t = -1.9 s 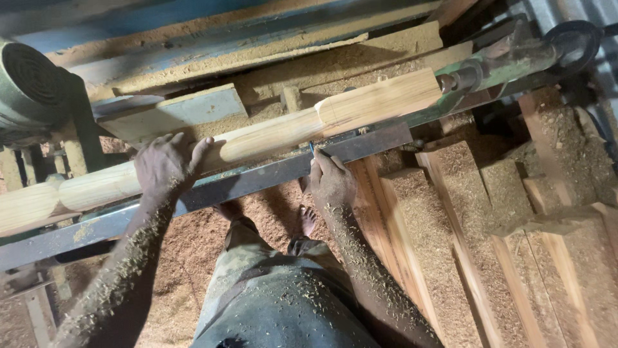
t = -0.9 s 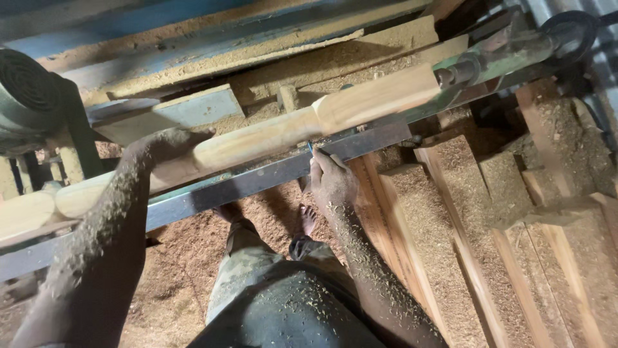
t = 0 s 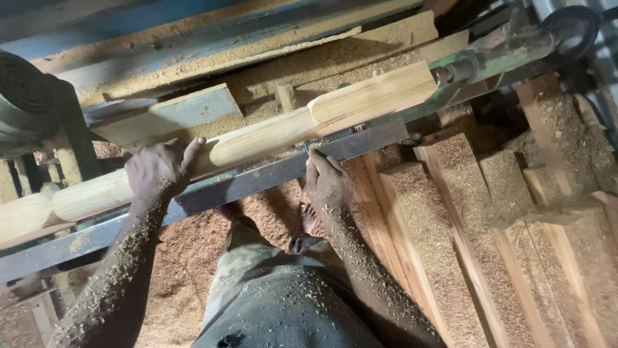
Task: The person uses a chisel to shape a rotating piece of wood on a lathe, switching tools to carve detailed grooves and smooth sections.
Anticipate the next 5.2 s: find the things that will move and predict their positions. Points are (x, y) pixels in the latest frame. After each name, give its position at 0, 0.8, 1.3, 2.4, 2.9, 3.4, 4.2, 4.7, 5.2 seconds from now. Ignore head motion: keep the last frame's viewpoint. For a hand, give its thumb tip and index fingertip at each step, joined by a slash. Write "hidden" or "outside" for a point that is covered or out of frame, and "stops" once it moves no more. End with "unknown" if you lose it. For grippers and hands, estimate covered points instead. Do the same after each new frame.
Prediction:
long turned wooden spindle: (220, 152) (220, 151) outside stops
white and blue pen: (309, 154) (310, 153) (253, 284) outside outside outside outside stops
left hand: (198, 148)/(177, 166) (195, 121)/(180, 142) (171, 337)/(174, 333) outside outside outside outside outside outside
right hand: (310, 162)/(313, 151) (314, 167)/(315, 155) (266, 280)/(260, 273) outside outside outside outside outside outside

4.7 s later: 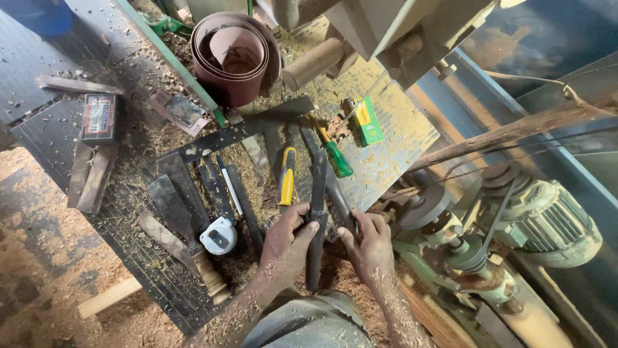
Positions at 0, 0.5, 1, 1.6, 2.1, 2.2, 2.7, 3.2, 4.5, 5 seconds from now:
dark narrow pointed chisel: (317, 217) (312, 238) (277, 218) (236, 179) (296, 251) (315, 251) outside outside outside outside
dark gouge with tubular handle: (333, 188) (329, 187) (324, 205) (342, 272) (299, 190) (317, 193) (303, 194) (303, 194) hidden hidden
left hand: (316, 225)/(311, 207) (313, 239)/(322, 218) (294, 220)/(290, 206) (268, 202)/(262, 185) (345, 318)/(336, 300) (366, 323)/(358, 308) outside outside outside outside
right hand: (341, 230)/(356, 211) (342, 224)/(352, 207) (349, 262)/(355, 243) outside/(391, 321) (346, 258)/(348, 235) (387, 286)/(378, 261) outside outside outside outside

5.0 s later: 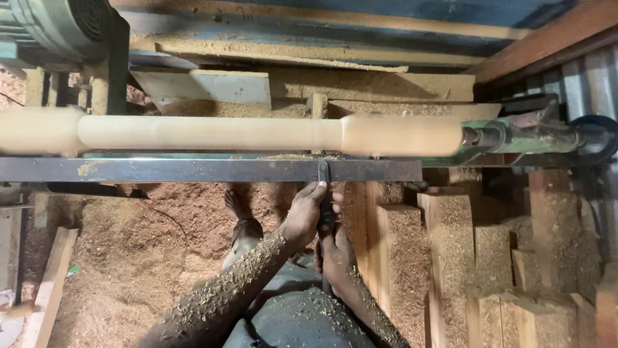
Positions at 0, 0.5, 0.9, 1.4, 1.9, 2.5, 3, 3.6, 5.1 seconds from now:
right hand: (326, 229)/(321, 225) (322, 222)/(315, 224) (322, 225)/(317, 217) (321, 219)/(316, 220) (316, 229)/(311, 230) (333, 230)/(337, 213) (314, 223)/(311, 219) (327, 228)/(328, 216) (320, 228)/(320, 222)

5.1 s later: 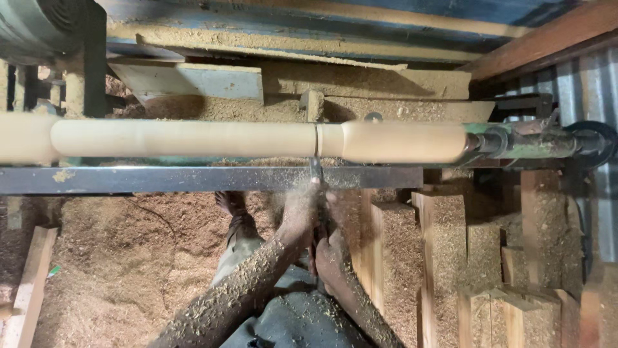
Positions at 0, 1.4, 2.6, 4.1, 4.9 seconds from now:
dark narrow pointed chisel: (320, 217) (320, 220) (320, 216) (325, 215) (334, 211)
right hand: (317, 235)/(317, 227) (317, 239)/(313, 233) (320, 233)/(322, 217) (327, 236)/(328, 227) (337, 228)/(338, 214)

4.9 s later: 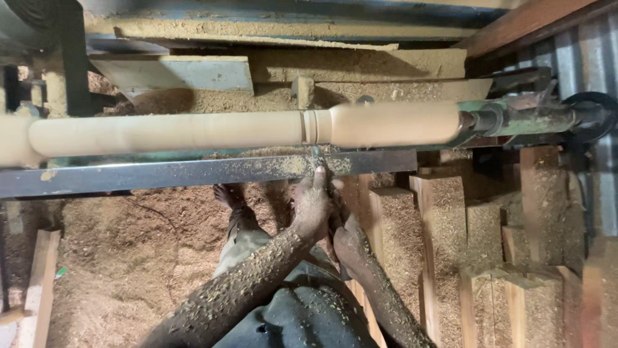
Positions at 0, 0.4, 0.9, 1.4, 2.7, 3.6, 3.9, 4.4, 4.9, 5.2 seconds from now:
dark narrow pointed chisel: (329, 203) (321, 206) (324, 208) (332, 205) (326, 207) (320, 211) (327, 206) (321, 214) (229, 226) (207, 233)
left hand: (319, 169)/(333, 185) (318, 173)/(332, 179) (321, 175)/(334, 194) (322, 174)/(339, 192) (314, 181)/(329, 183) (315, 178)/(326, 180) (324, 176)/(337, 187) (310, 185)/(325, 191) (195, 206)/(221, 214) (190, 204)/(208, 206)
right hand: (334, 220)/(335, 206) (324, 231)/(328, 212) (323, 222)/(316, 220) (332, 214)/(323, 215) (321, 213)/(317, 195) (320, 213)/(313, 205) (329, 217)/(323, 210) (323, 226)/(320, 216) (234, 240)/(243, 239) (212, 244)/(209, 254)

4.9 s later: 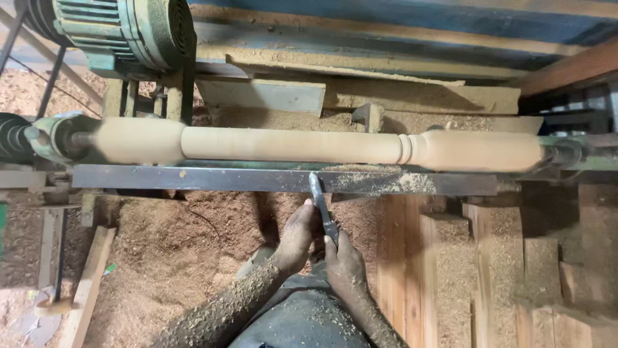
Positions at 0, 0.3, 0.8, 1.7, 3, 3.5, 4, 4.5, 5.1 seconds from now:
dark narrow pointed chisel: (328, 224) (309, 229) (306, 226) (303, 226) (301, 225) (305, 220) stops
left hand: (306, 202)/(326, 212) (299, 201)/(312, 204) (298, 193)/(311, 203) (301, 195)/(312, 205) (302, 193)/(310, 204) (298, 191)/(311, 202) (299, 195)/(312, 202) (300, 197)/(311, 207) (301, 205)/(312, 209)
right hand: (329, 239)/(333, 239) (312, 240)/(306, 249) (308, 238)/(312, 230) (302, 233)/(298, 230) (302, 238)/(301, 234) (301, 225)/(297, 227) (306, 242)/(288, 258) (299, 229)/(292, 220) (311, 240)/(309, 232)

